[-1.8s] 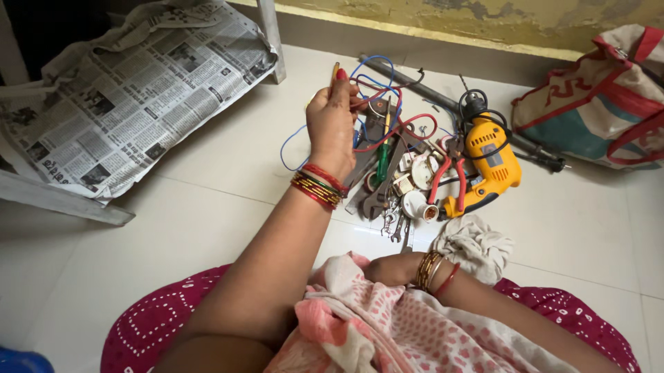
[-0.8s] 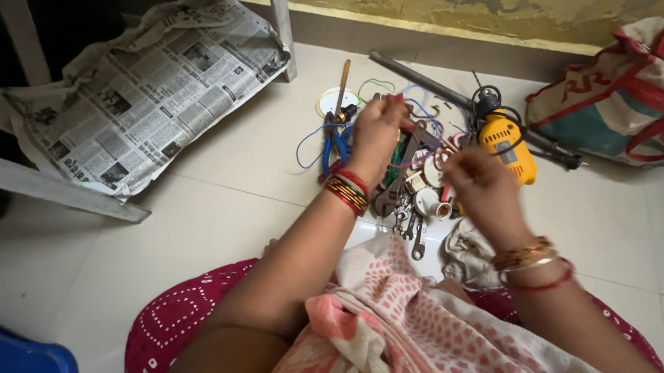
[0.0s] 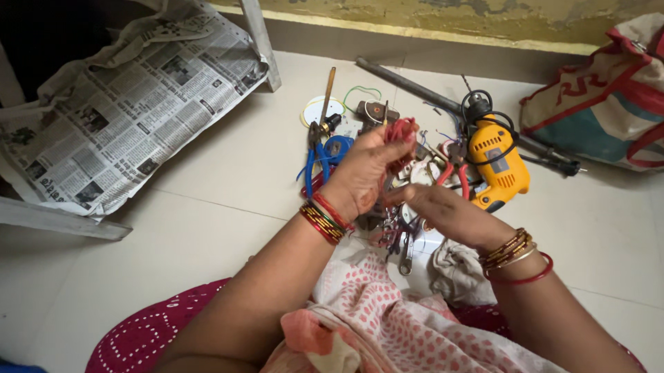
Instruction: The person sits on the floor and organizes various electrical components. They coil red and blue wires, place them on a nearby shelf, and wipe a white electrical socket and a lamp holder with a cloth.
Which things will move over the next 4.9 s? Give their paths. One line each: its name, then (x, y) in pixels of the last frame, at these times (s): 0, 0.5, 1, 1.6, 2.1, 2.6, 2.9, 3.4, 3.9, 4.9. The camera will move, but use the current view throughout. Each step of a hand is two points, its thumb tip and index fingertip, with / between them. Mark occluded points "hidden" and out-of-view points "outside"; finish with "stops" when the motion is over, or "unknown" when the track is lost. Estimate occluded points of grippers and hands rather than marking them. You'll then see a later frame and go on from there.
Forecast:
red wire: (402, 140) (416, 141) (425, 181) (398, 146) (360, 119) (360, 121) (390, 135) (415, 146) (446, 179) (408, 132)
left hand: (409, 138)/(413, 130) (411, 129)/(422, 137) (427, 189)/(421, 188) (400, 128)/(410, 126) (339, 97)/(352, 99) (342, 95)/(353, 99) (375, 113)/(385, 115) (401, 127)/(418, 133) (449, 194)/(446, 200) (386, 110)/(405, 120)
right hand: (405, 195)/(388, 206) (430, 171)/(438, 190) (441, 162)/(451, 174) (418, 175)/(414, 150) (517, 160)/(523, 139) (503, 150)/(508, 138) (476, 149)/(469, 137) (455, 158)/(451, 164) (463, 154)/(473, 166) (449, 159)/(455, 186)

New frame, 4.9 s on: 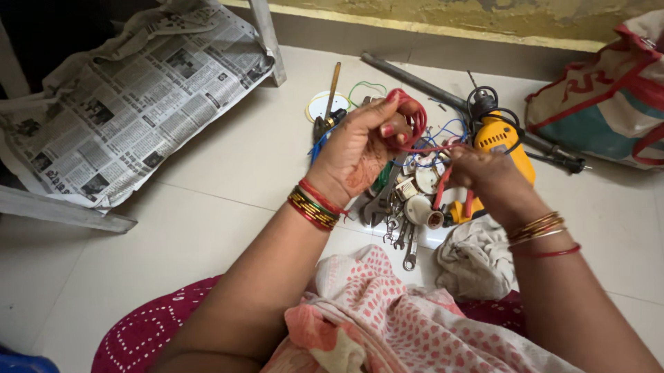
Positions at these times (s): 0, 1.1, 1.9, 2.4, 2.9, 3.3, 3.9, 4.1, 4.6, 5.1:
red wire: (412, 122) (407, 124) (426, 160) (435, 160) (435, 169) (433, 169) (428, 161) stops
left hand: (390, 99)/(409, 109) (392, 109)/(418, 106) (419, 129)/(428, 149) (429, 138)/(440, 149) (439, 154)/(443, 168) (439, 152)/(438, 161) (428, 150)/(416, 141) (431, 153)/(423, 142) (431, 154)/(422, 146) (433, 152)/(421, 150)
right hand: (454, 150)/(459, 177) (420, 170)/(418, 185) (443, 168)/(447, 157) (454, 158)/(449, 146) (453, 145)/(426, 150) (447, 154)/(424, 156) (433, 164)/(418, 152) (427, 170)/(411, 159) (429, 169)/(417, 157) (428, 166)/(416, 154)

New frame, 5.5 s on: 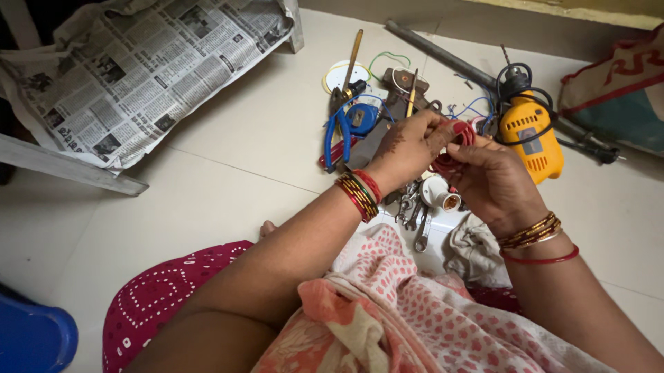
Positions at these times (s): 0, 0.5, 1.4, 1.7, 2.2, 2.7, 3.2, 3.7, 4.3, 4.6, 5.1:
red wire: (454, 145) (453, 146) (454, 148) (441, 130) (436, 89) outside outside outside outside outside hidden
left hand: (456, 129)/(447, 130) (458, 132)/(443, 125) (453, 123)/(447, 149) (435, 110)/(432, 128) (425, 74)/(432, 85) outside outside outside outside (342, 27)/outside (443, 131)/(449, 87)
right hand: (455, 145)/(448, 133) (459, 144)/(449, 131) (455, 148)/(463, 123) (455, 148)/(463, 119) (442, 118)/(449, 93) outside outside outside outside (427, 1)/outside (558, 118)/(565, 103)

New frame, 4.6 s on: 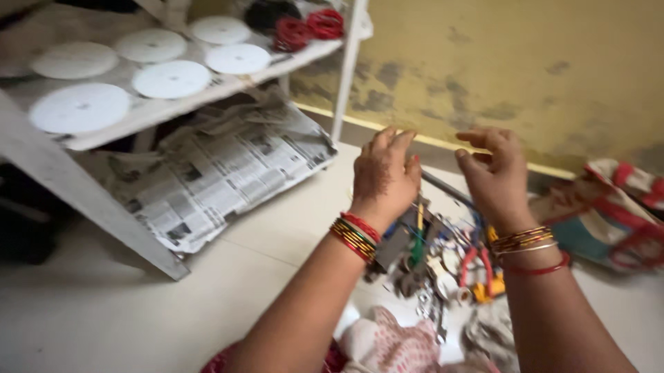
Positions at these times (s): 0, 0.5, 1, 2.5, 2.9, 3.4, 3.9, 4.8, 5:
blue wire: (472, 210) (472, 210) (472, 210) (460, 217) (456, 215) (460, 216) (456, 225) (440, 214) (440, 207)
left hand: (414, 159)/(410, 130) (464, 220)/(465, 194) (434, 223)/(433, 204) (447, 207)/(456, 211) (451, 204)/(452, 195) (456, 218)/(455, 219) (440, 215)/(433, 217) (455, 195)/(452, 194) (447, 197)/(449, 198)
right hand: (459, 151)/(460, 136) (532, 216)/(533, 208) (456, 253)/(456, 231) (482, 223)/(479, 212) (477, 226)/(472, 218) (478, 226)/(471, 211) (485, 222)/(479, 212) (448, 251)/(442, 257) (453, 245)/(444, 257)

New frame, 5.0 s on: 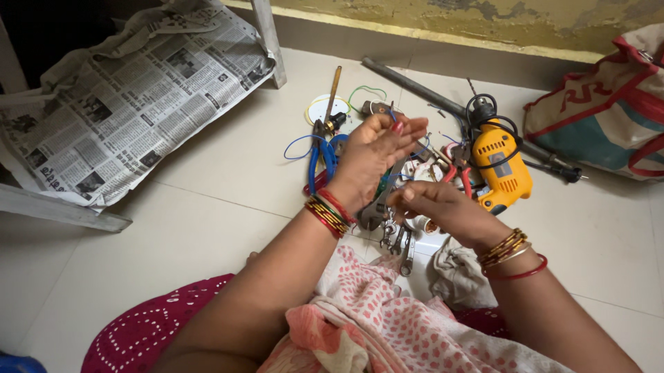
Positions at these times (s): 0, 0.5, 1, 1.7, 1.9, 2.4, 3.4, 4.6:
blue wire: (395, 140) (434, 171) (413, 137) (428, 172) (415, 143) (416, 143) (425, 164) (410, 130)
left hand: (400, 125)/(404, 127) (427, 163)/(442, 171) (420, 143)/(418, 139) (425, 156)/(428, 175) (400, 124)/(421, 126) (418, 156)/(411, 152) (410, 136)/(424, 154) (414, 150)/(415, 132)
right hand: (407, 194)/(397, 209) (456, 152)/(446, 164) (402, 198)/(394, 201) (440, 158)/(435, 173) (414, 173)/(412, 194) (427, 171)/(424, 183) (442, 154)/(422, 166) (418, 179)/(415, 190)

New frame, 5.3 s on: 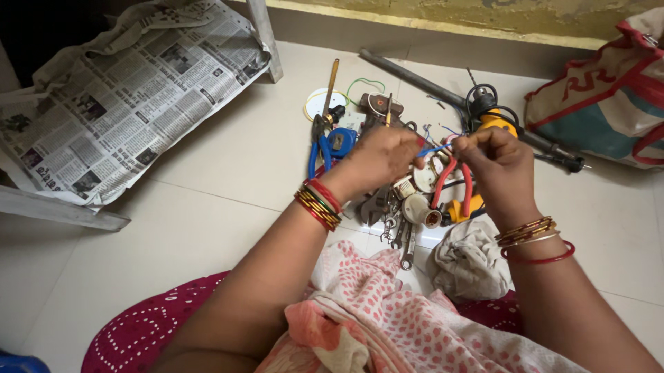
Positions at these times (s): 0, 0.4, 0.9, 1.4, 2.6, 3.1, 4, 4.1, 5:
blue wire: (426, 152) (414, 138) (431, 154) (407, 135) (428, 170) (434, 176) (427, 173) (418, 179) (432, 176)
left hand: (419, 147)/(418, 163) (412, 124)/(425, 127) (428, 162)/(430, 169) (402, 120)/(419, 119) (430, 164)/(432, 165) (428, 165)/(440, 149) (421, 157)/(422, 161) (418, 153)/(417, 159) (428, 165)/(431, 154)
right hand: (456, 143)/(460, 151) (410, 180)/(409, 184) (456, 147)/(456, 150) (414, 174)/(408, 170) (450, 146)/(445, 145) (442, 153)/(438, 154) (430, 167)/(439, 149) (425, 173)/(428, 156) (448, 151)/(449, 145)

